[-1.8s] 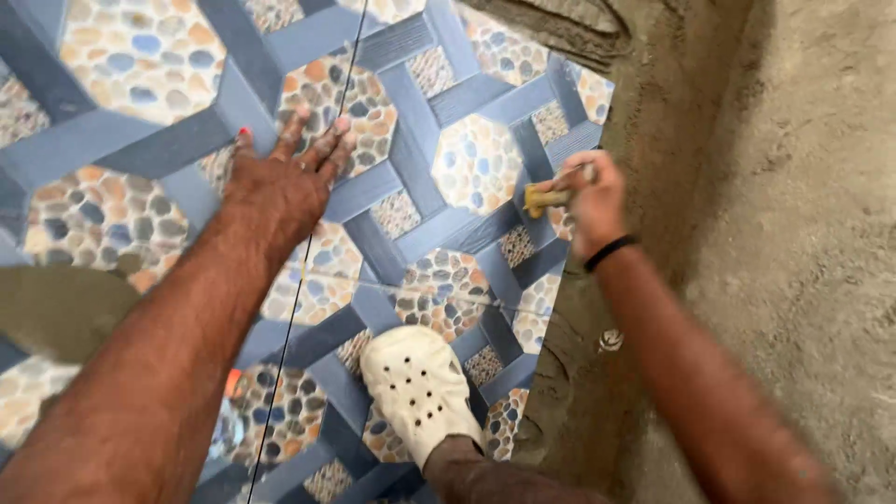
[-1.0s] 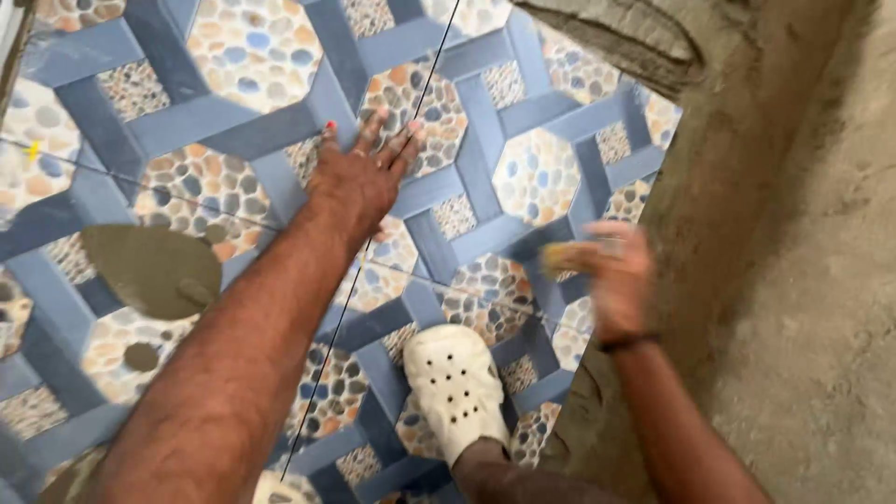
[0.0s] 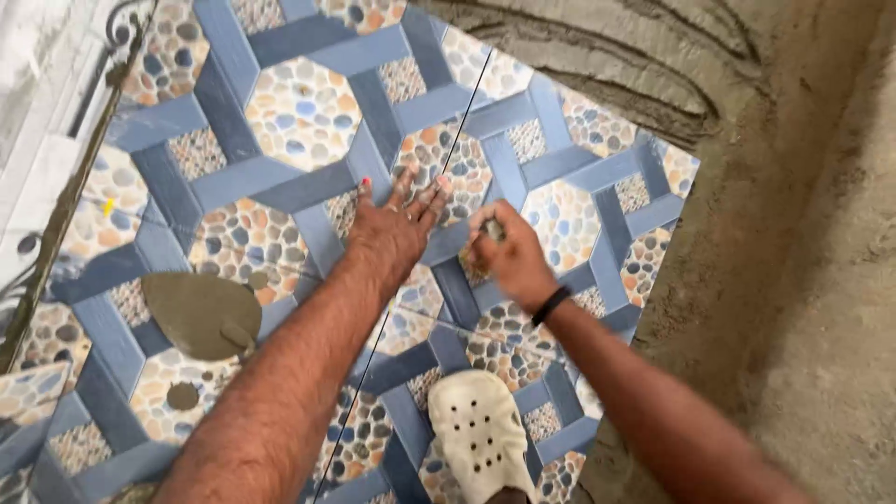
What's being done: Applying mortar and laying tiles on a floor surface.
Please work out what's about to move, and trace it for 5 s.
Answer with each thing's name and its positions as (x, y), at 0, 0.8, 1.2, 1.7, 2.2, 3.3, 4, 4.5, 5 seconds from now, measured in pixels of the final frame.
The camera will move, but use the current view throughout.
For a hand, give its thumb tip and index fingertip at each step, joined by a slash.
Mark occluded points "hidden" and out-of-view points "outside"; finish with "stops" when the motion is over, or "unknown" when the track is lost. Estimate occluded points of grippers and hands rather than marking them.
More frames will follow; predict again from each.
small hammer with yellowish handle: (486, 238) (548, 108) (644, 186) (674, 245) (612, 282) (509, 211) (499, 182) (456, 253) (448, 256)
left hand: (399, 272)/(447, 190) (395, 266)/(445, 187) (395, 264)/(446, 181) (401, 262)/(447, 184) (400, 266)/(443, 185) (401, 263)/(449, 184) (393, 260)/(446, 187) stops
right hand: (475, 226)/(476, 224) (545, 93)/(560, 63) (664, 165)/(672, 151) (671, 231)/(679, 230) (604, 272)/(610, 267) (495, 202)/(502, 197) (495, 165)/(498, 159) (445, 258)/(442, 251) (435, 257)/(432, 251)

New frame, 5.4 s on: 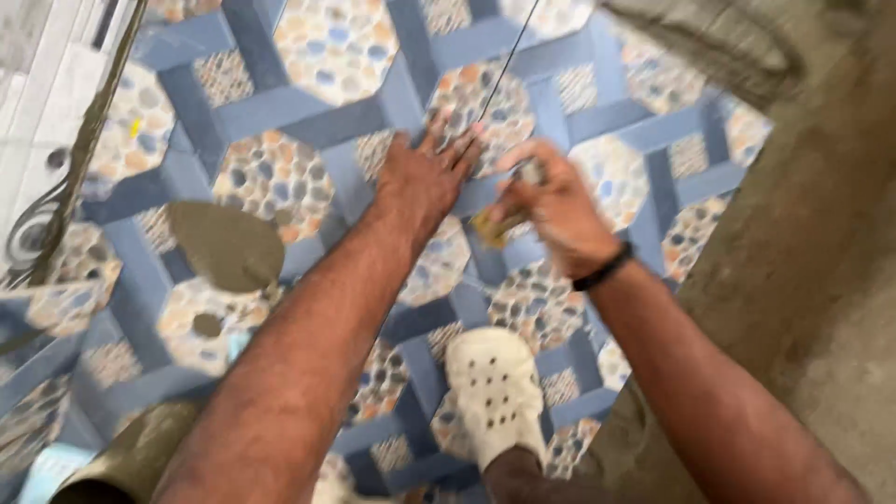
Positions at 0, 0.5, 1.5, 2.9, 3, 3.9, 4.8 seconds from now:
small hammer with yellowish handle: (510, 203) (475, 242) (543, 163) (670, 232) (697, 244) (503, 217) (586, 113)
right hand: (500, 182)/(501, 168) (473, 231)/(466, 219) (544, 159)/(541, 130) (679, 216)/(698, 191) (698, 224)/(718, 203) (488, 224)/(484, 208) (574, 101)/(584, 88)

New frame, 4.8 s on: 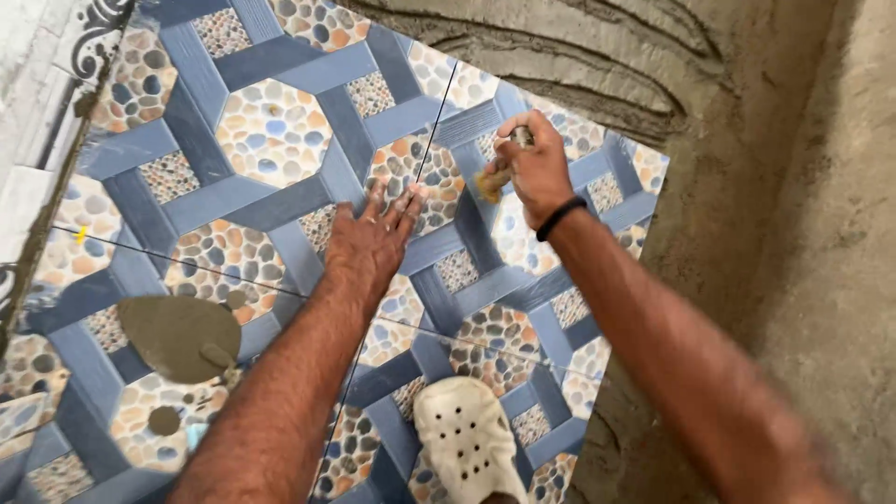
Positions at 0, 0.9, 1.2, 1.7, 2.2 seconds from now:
small hammer with yellowish handle: (504, 161) (450, 256) (438, 279) (446, 268) (434, 280)
left hand: (378, 270)/(420, 198) (371, 282)/(419, 196) (371, 279)/(422, 197) (381, 292)/(419, 190) (388, 291)/(422, 192)
right hand: (493, 152)/(498, 141) (437, 259)/(437, 250) (426, 278)/(422, 278) (445, 250)/(438, 250) (421, 288)/(415, 280)

